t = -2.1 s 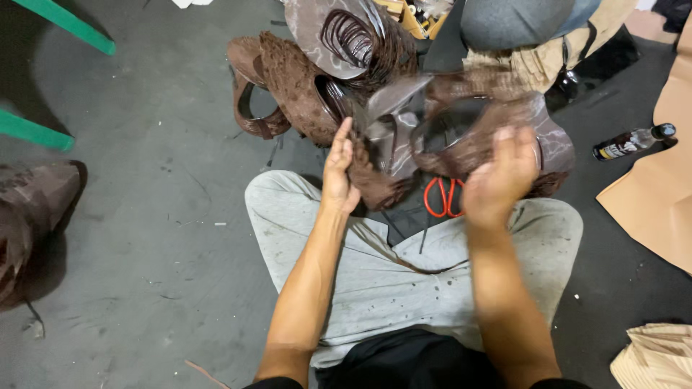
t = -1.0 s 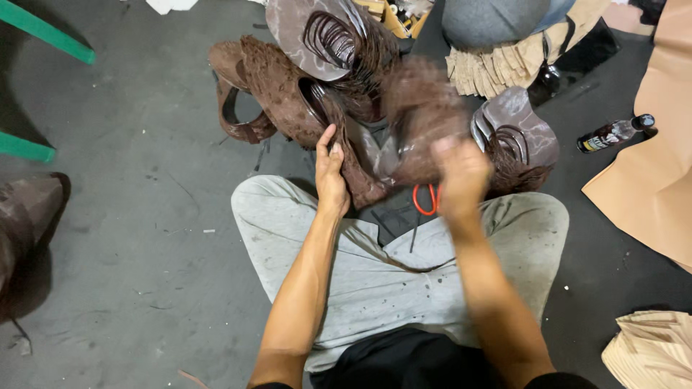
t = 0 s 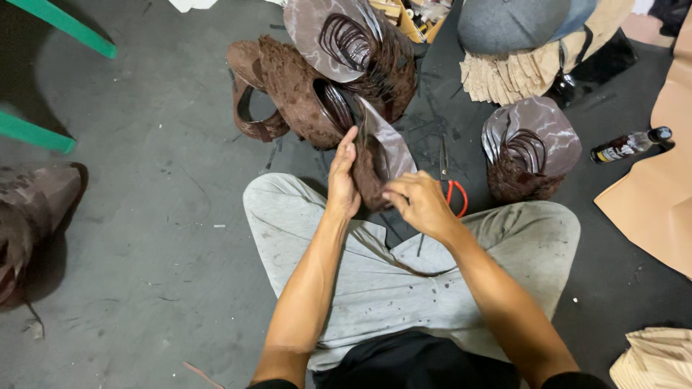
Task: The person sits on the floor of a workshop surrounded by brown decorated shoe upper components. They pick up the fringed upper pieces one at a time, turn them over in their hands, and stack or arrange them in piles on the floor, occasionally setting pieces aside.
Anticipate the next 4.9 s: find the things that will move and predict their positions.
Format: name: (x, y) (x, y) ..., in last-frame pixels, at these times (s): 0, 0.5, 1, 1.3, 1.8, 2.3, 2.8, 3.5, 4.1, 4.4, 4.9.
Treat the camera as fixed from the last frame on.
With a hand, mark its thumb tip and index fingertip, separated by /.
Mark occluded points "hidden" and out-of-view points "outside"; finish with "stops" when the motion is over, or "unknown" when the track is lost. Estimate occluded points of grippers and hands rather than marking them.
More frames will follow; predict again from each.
small stack of brown shoe uppers: (528, 151) (528, 151) (528, 151) (528, 151) (528, 151) (528, 151) (526, 142) (689, 136) (668, 257) (637, 265) (637, 265)
single brown shoe upper: (382, 153) (401, 137) (641, 91) (546, 66) (428, 140) hidden hidden hidden hidden hidden hidden
single brown shoe upper: hidden (383, 141) (392, 96) (393, 96) (419, 145) hidden hidden hidden hidden hidden hidden
left hand: (350, 144)/(358, 127) (370, 153)/(373, 151) (346, 150)/(350, 150) (350, 151)/(356, 148) (374, 156)/(391, 144) (382, 165)/(389, 154) (381, 168)/(386, 158) (374, 168)/(380, 160) (375, 170)/(382, 161) (374, 168)/(379, 160) (336, 165)/(342, 156)
right hand: (385, 193)/(389, 186) (418, 143)/(413, 143) (647, 121)/(681, 100) (456, 124)/(449, 111) (435, 142)/(441, 135) unknown

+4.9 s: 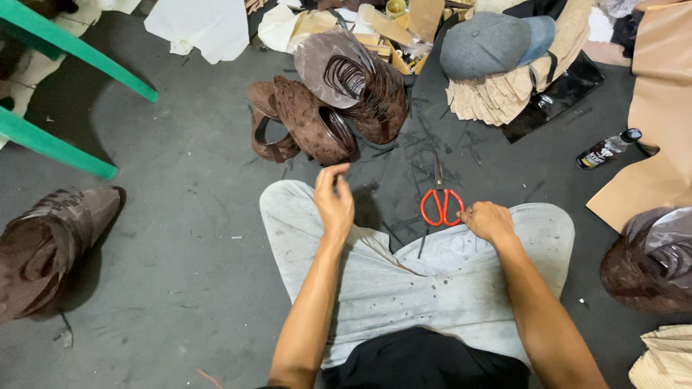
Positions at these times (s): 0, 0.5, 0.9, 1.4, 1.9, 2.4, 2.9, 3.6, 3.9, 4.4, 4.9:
nested stack of brown shoe uppers: (316, 121) (316, 121) (316, 121) (326, 132) (335, 142) (335, 137) (376, 164) (402, 170) (389, 172) (402, 168) (406, 173)
brown ring-shaped shoe uppers: (268, 123) (268, 123) (268, 123) (268, 123) (268, 123) (268, 123) (268, 123) (285, 125) (272, 133) (311, 135) (349, 150)
left hand: (341, 181)/(346, 172) (316, 261)/(314, 242) (300, 171)/(292, 151) (335, 151)/(296, 141) (339, 148)/(330, 145) (345, 144)/(340, 139) (375, 188)/(377, 178) (258, 148)/(241, 136) (260, 148)/(242, 154) (298, 167)/(296, 154) (374, 168)/(369, 156)
right hand: (458, 215)/(468, 218) (441, 227)/(449, 226) (421, 245)/(426, 244) (418, 241)/(423, 240) (416, 244)/(428, 246) (408, 235)/(418, 237) (391, 208)/(398, 185) (408, 215)/(423, 202) (399, 219)/(409, 206) (419, 205)/(423, 195) (440, 184)/(428, 179)

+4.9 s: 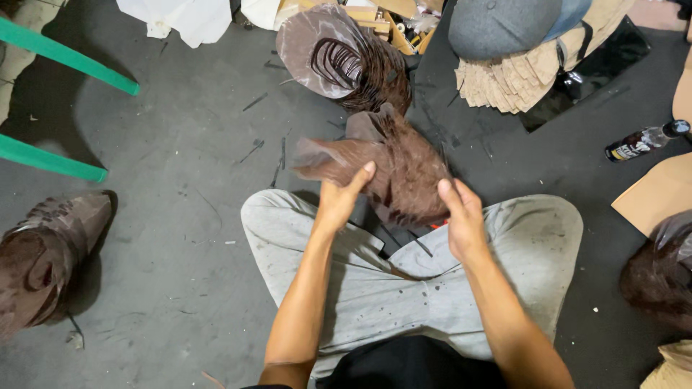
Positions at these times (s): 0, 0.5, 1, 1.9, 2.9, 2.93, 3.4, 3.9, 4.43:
nested stack of brown shoe uppers: (409, 168) (409, 164) (402, 167) (397, 169) (403, 166) (404, 166) (391, 170) (375, 173) (376, 174)
left hand: (371, 169)/(367, 153) (389, 162)/(405, 161) (389, 163)/(401, 172) (413, 191)/(413, 174) (392, 178)/(391, 161) (392, 178)/(391, 160) (420, 195)/(412, 167) (437, 196)/(431, 166) (433, 192)/(432, 171)
right hand: (445, 185)/(432, 176) (461, 157)/(442, 160) (462, 160)/(443, 167) (467, 156)/(432, 157) (480, 155)/(449, 151) (482, 156)/(449, 151) (468, 172)/(443, 157) (439, 179)/(422, 168) (445, 179)/(425, 169)

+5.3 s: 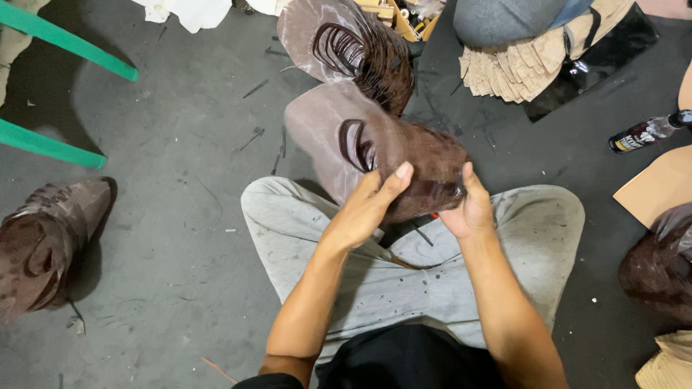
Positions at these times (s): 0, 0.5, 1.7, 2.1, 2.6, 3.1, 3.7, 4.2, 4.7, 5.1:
nested stack of brown shoe uppers: (384, 160) (397, 157) (519, 125) outside (666, 37) (649, 45) stops
large stack of brown shoe uppers: (348, 52) (348, 52) (348, 52) (348, 52) (348, 52) (348, 52) (370, 53) (368, 132) (373, 142) (373, 142)
left hand: (404, 169)/(420, 173) (375, 172)/(373, 171) (342, 171)/(344, 166) (329, 184)/(330, 179) (331, 187)/(332, 181) (356, 171)/(357, 164) (368, 165)/(370, 157) (341, 144)/(354, 145) (377, 164)/(350, 147) (369, 158)/(345, 136)
right hand: (465, 166)/(442, 156) (412, 197)/(408, 179) (556, 181)/(547, 159) outside (667, 88)/(638, 73) (450, 114)/(446, 106) (384, 119)/(383, 82) (357, 145)/(366, 141) (388, 140)/(386, 134) (392, 140)/(393, 130)

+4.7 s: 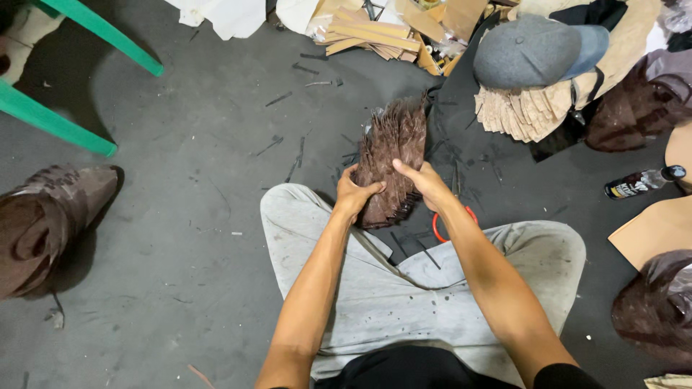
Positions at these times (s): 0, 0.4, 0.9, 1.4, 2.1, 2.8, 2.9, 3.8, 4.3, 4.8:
large stack of brown shoe uppers: (389, 162) (391, 161) (355, 154) (357, 136) stops
fanned bunch of brown shoe uppers: hidden hidden (458, 118) (430, 147) (423, 151) (412, 167) (395, 169) (350, 189) (338, 210) (323, 207)
single brown shoe upper: hidden hidden hidden hidden hidden hidden (481, 151) (457, 155) stops
single brown shoe upper: hidden hidden hidden hidden hidden hidden hidden hidden (420, 177) (426, 132)
left hand: (384, 185)/(358, 165) (378, 178)/(356, 155) (354, 163)/(321, 156) (416, 202)/(400, 182) (400, 212)/(390, 191) (392, 214)/(383, 190) (382, 211)/(375, 188) (348, 220)/(343, 201) (337, 233)/(331, 213) (310, 230)/(311, 217)
right hand: (398, 163)/(395, 158) (402, 164)/(402, 155) (439, 139)/(444, 135) (446, 183)/(438, 167) (457, 191)/(450, 176) (443, 206)/(433, 191) (451, 202)/(441, 189) (374, 213)/(367, 203) (420, 196)/(420, 182) (401, 215)/(381, 193)

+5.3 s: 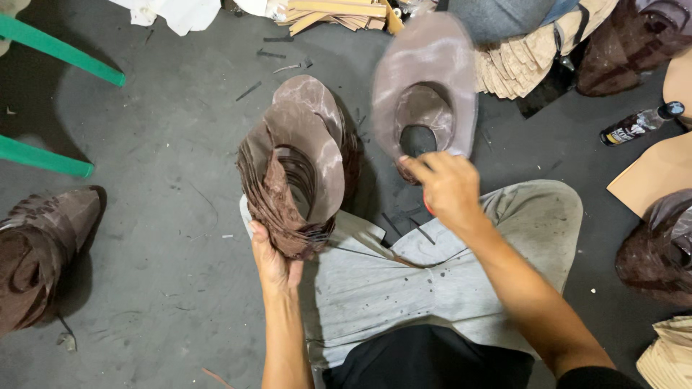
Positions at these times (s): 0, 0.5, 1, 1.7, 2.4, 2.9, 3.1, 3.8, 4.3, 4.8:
fanned bunch of brown shoe uppers: (292, 184) (311, 185) (350, 177) (315, 173) (349, 171) (344, 175) (358, 172) (394, 182) (368, 173) (307, 178)
single brown shoe upper: (425, 95) (507, 140) (511, 148) stops
single brown shoe upper: hidden hidden (381, 151) (514, 141) (517, 140) hidden hidden hidden hidden hidden
single brown shoe upper: hidden hidden hidden hidden (425, 129) (518, 145) stops
single brown shoe upper: hidden hidden hidden hidden hidden hidden hidden (413, 161) (392, 155) (439, 139)
left hand: (251, 226)/(273, 201) (273, 217)/(296, 191) (348, 209)/(349, 196) (318, 215)/(315, 207) (342, 206)/(341, 197) (335, 206)/(332, 197) (347, 204)/(346, 195) (391, 221)/(385, 211) (364, 217)/(360, 200) (316, 210)/(303, 186)
right hand: (424, 178)/(405, 158) (483, 176)/(480, 158) (398, 212)/(389, 200) (476, 163)/(484, 153) (462, 168)/(466, 160) (479, 152)/(480, 143) (443, 182)/(439, 173) (421, 213)/(423, 207) (407, 217)/(398, 202) (485, 171)/(483, 158)

